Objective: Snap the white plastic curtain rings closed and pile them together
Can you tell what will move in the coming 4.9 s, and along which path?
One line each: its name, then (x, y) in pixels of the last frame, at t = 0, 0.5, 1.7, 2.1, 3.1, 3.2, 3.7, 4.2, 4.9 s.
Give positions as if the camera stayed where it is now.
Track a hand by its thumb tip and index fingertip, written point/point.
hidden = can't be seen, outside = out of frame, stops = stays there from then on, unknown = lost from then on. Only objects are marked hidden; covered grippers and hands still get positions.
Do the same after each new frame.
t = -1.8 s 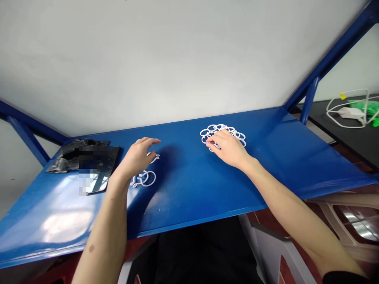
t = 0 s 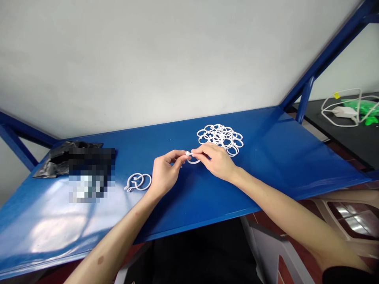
white plastic curtain ring: (143, 182) (143, 182) (143, 182) (145, 171) (191, 156) (189, 157) (189, 158) (188, 160) hidden
left hand: (188, 155)/(188, 156) (189, 156)/(188, 157) (151, 169)/(153, 161) (149, 165)/(152, 163) (191, 159)/(189, 155) (189, 156)/(188, 156) (186, 153)/(189, 150) (189, 152)/(191, 152) (156, 163)/(157, 148)
right hand: (194, 154)/(193, 157) (193, 156)/(192, 158) (214, 131)/(212, 130) (207, 137)/(203, 136) (189, 165)/(193, 167) (188, 167)/(192, 167) (194, 154)/(192, 150) (193, 155)/(191, 159) (220, 126)/(219, 127)

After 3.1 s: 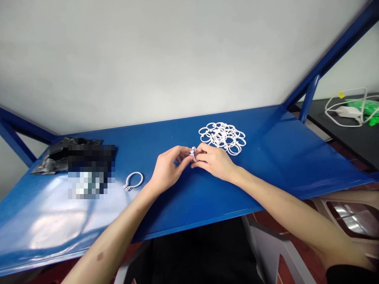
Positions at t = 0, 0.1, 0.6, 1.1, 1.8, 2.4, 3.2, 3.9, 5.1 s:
white plastic curtain ring: (134, 180) (134, 180) (134, 180) (134, 180) (134, 180) (153, 160) (199, 164) (194, 155) (196, 160)
left hand: (193, 157)/(191, 153) (191, 154)/(190, 154) (188, 151)/(191, 148) (191, 150)/(193, 150) (157, 161)/(158, 145) (152, 156)/(152, 157) (194, 161)/(198, 154) (190, 151)/(189, 150) (188, 156)/(190, 159)
right hand: (191, 163)/(195, 165) (189, 165)/(193, 165) (197, 153)/(194, 148) (195, 153)/(193, 157) (223, 124)/(221, 125) (225, 124)/(222, 124) (194, 158)/(193, 162) (198, 150)/(193, 150) (194, 158)/(189, 159)

